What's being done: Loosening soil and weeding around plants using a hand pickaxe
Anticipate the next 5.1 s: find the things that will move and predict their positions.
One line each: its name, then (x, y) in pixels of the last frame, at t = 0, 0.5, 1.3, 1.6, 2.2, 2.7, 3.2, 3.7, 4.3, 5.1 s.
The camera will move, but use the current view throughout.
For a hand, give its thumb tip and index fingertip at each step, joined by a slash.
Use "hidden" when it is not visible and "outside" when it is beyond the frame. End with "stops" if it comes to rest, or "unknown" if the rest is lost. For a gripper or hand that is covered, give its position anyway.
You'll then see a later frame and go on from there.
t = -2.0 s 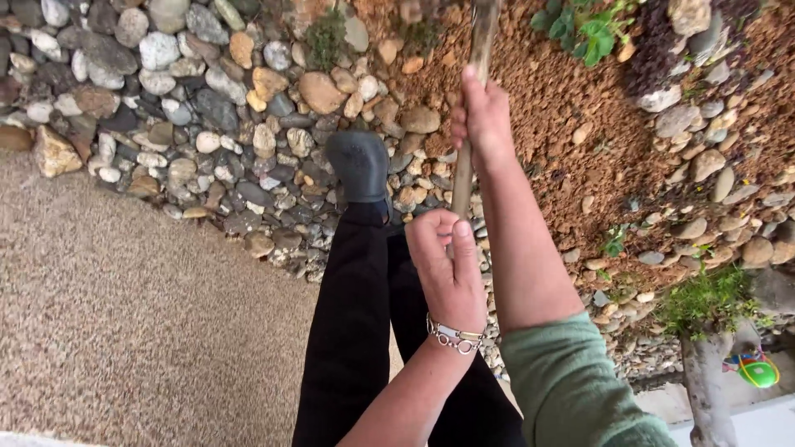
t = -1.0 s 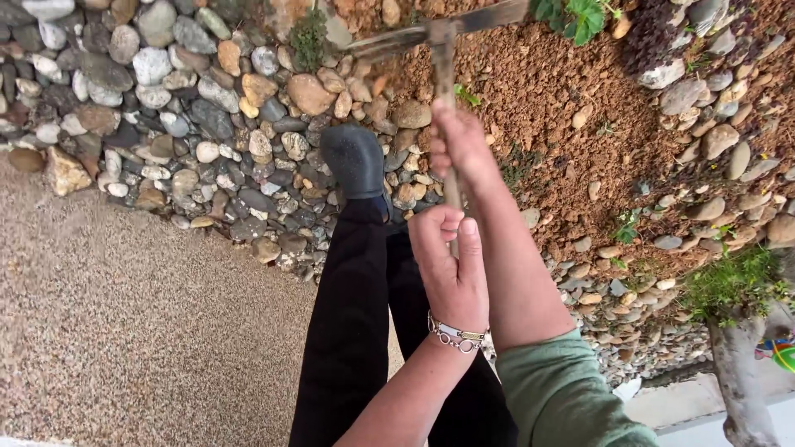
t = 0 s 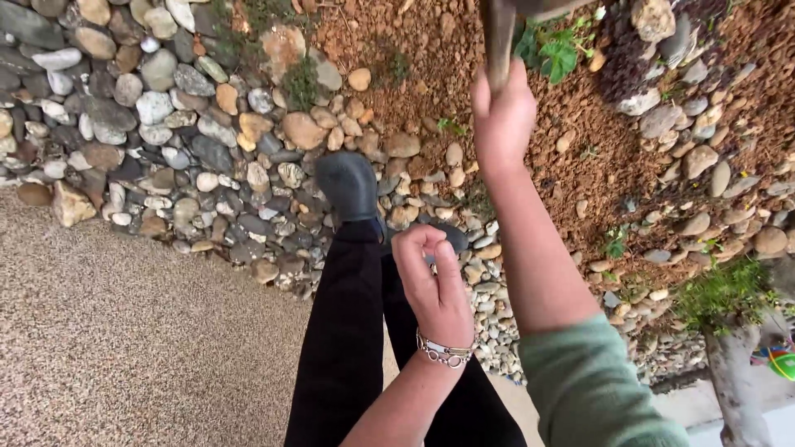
wooden-handled hand pickaxe: (499, 62) (512, 16) (469, 108) (485, 150) (539, 152) (616, 96) (606, 150) (543, 177) (471, 157) (478, 164)
left hand: (437, 246)/(443, 239) (446, 234)/(451, 226) (452, 234)/(465, 225) (461, 233)/(474, 226) (507, 241)/(519, 241) (516, 240)/(525, 237) (511, 235)/(521, 235) (503, 235)/(517, 235) (498, 231)/(513, 230) (468, 235)/(484, 233)
right hand: (480, 70)/(489, 75) (505, 34)/(506, 39) (466, 120)/(478, 122) (488, 151)/(502, 154) (527, 160)/(539, 164) (623, 51)/(607, 77) (596, 152)/(575, 167) (539, 179)/(516, 198) (475, 161)/(454, 187) (466, 186)/(476, 206)

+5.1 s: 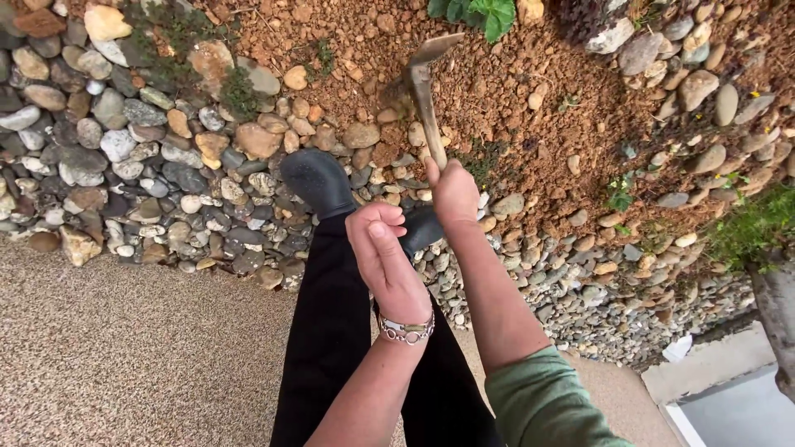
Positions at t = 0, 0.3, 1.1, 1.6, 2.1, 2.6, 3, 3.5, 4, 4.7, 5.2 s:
wooden-handled hand pickaxe: (432, 134) (460, 131) (441, 160) (442, 158) (450, 162) (311, 162) (230, 162) (239, 146) (243, 136) stops
small light-green weed: (398, 103) (398, 103) (398, 103) (398, 103) (398, 103) (398, 103) (387, 74) hidden hidden hidden hidden
left hand: (370, 221)/(396, 215) (362, 226)/(388, 220) (287, 250)/(322, 229) (289, 251)/(321, 231) (355, 229)/(373, 231) (366, 215)/(386, 237) (299, 211)/(335, 229) (309, 199)/(341, 217) (315, 193)/(345, 212) stops
right hand: (423, 160)/(441, 178) (439, 161)/(444, 176) (428, 174)/(439, 201) (426, 172)/(436, 197) (445, 176)/(444, 209) (405, 112)/(408, 107) (372, 107)/(377, 102) (417, 97)/(406, 94) (408, 111)/(410, 107) (413, 119)/(412, 111) (396, 100)/(400, 103)

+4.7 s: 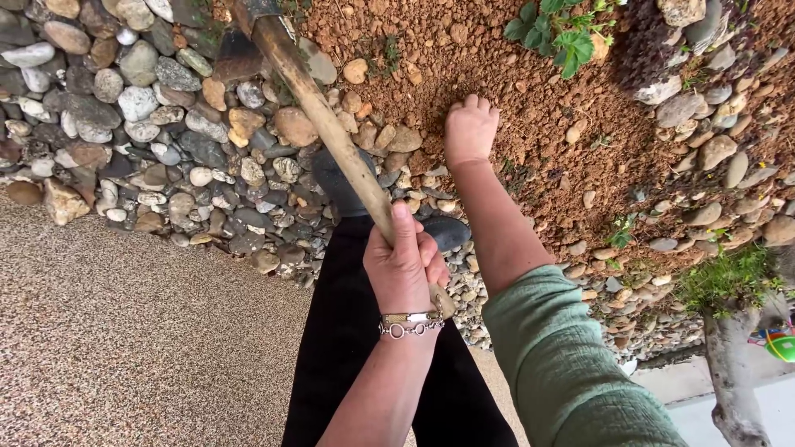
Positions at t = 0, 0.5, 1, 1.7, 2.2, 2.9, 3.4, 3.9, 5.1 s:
wooden-handled hand pickaxe: (328, 128) (327, 130) (379, 108) (492, 126) (498, 145) (504, 185) (487, 102) (493, 175) (477, 172)
small light-green weed: hidden hidden (459, 85) (459, 85) (459, 85) (478, 112) (454, 113) stops
left hand: (396, 203)/(417, 228) (398, 202)/(414, 227) (410, 208)/(447, 233) (412, 218)/(413, 210) (390, 235)/(401, 232) (430, 234)/(421, 234) (433, 228)/(426, 226) (444, 227)/(436, 227) (492, 242)/(485, 241)
right hand: (460, 131)/(461, 123) (451, 110)/(453, 113) (486, 109)/(482, 105) (487, 144)/(487, 157) (487, 143)/(485, 160) (497, 170)/(488, 187) (477, 100)/(474, 117) (480, 175)/(475, 188) (462, 183)/(475, 190)

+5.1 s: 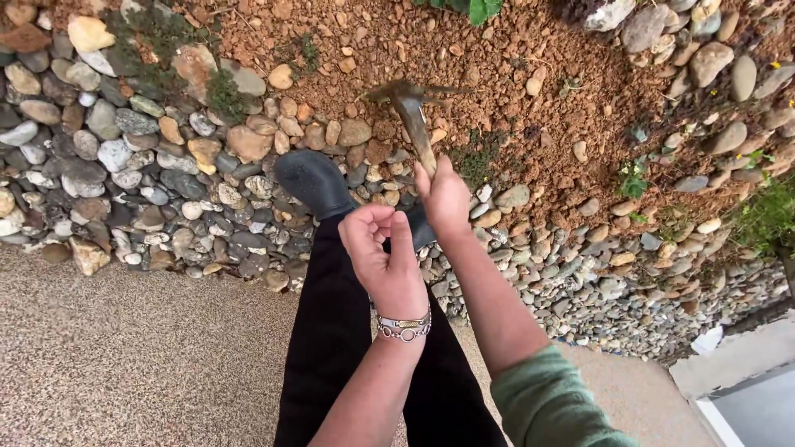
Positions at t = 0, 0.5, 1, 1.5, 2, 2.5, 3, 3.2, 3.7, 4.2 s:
wooden-handled hand pickaxe: (425, 151) (428, 130) (434, 163) (415, 135) (451, 136) (420, 168) (422, 109) (433, 156) (441, 181) (548, 65)
left hand: (398, 211)/(389, 211) (407, 209)/(400, 210) (404, 208)/(396, 206) (408, 210)/(399, 208) (404, 205)/(397, 201) (407, 203)/(399, 199) (413, 202)/(406, 199) (410, 200)/(402, 195) (411, 200)/(405, 194) (423, 211)/(417, 203)
right hand: (410, 165)/(430, 169) (412, 145)/(429, 152) (421, 178)/(436, 183) (403, 149)/(421, 153) (445, 132)/(437, 149) (406, 172)/(413, 190) (406, 116)/(411, 132) (413, 163)/(429, 167) (428, 178)/(435, 191) (540, 56)/(528, 74)

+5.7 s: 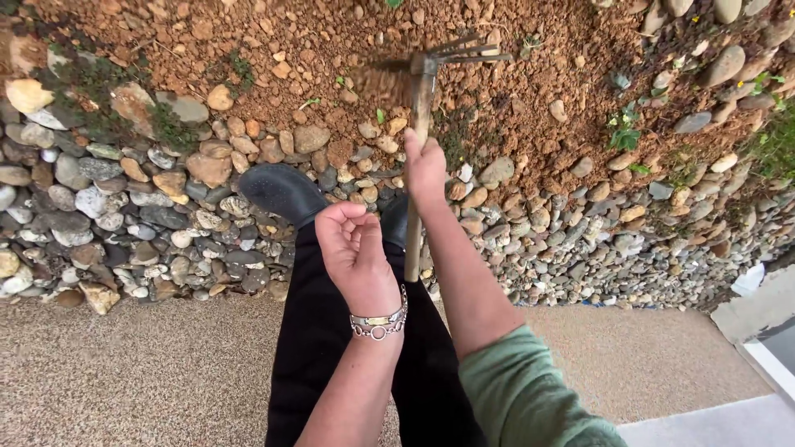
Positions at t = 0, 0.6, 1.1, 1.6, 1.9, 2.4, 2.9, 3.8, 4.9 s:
wooden-handled hand pickaxe: (419, 139) (473, 119) (472, 68) (470, 15) (439, 72) (422, 125) (314, 3) (331, 99) (497, 301)
left hand: (371, 216)/(358, 209) (366, 220)/(354, 209) (374, 221)/(367, 211) (367, 219)/(359, 207) (365, 218)/(355, 204) (349, 215)/(333, 200) (304, 229)/(288, 214) (300, 225)/(280, 213) (357, 274)/(336, 265)
right hand: (412, 131)/(409, 144) (464, 112)/(454, 125) outside/(435, 0) (454, 1)/(452, 25) (437, 53)/(424, 79) (418, 110)/(401, 131) outside/(300, 10) (317, 89)/(321, 117) (491, 330)/(507, 342)

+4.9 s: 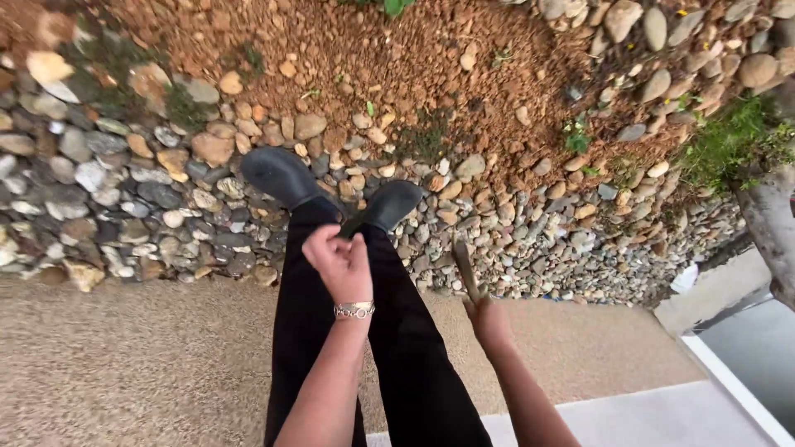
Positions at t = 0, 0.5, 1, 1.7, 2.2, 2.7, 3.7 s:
wooden-handled hand pickaxe: (467, 276) (520, 426) (573, 445) outside outside outside outside
left hand: (356, 235)/(339, 226) outside outside outside outside outside outside
right hand: (461, 300)/(475, 311) outside outside outside outside outside outside

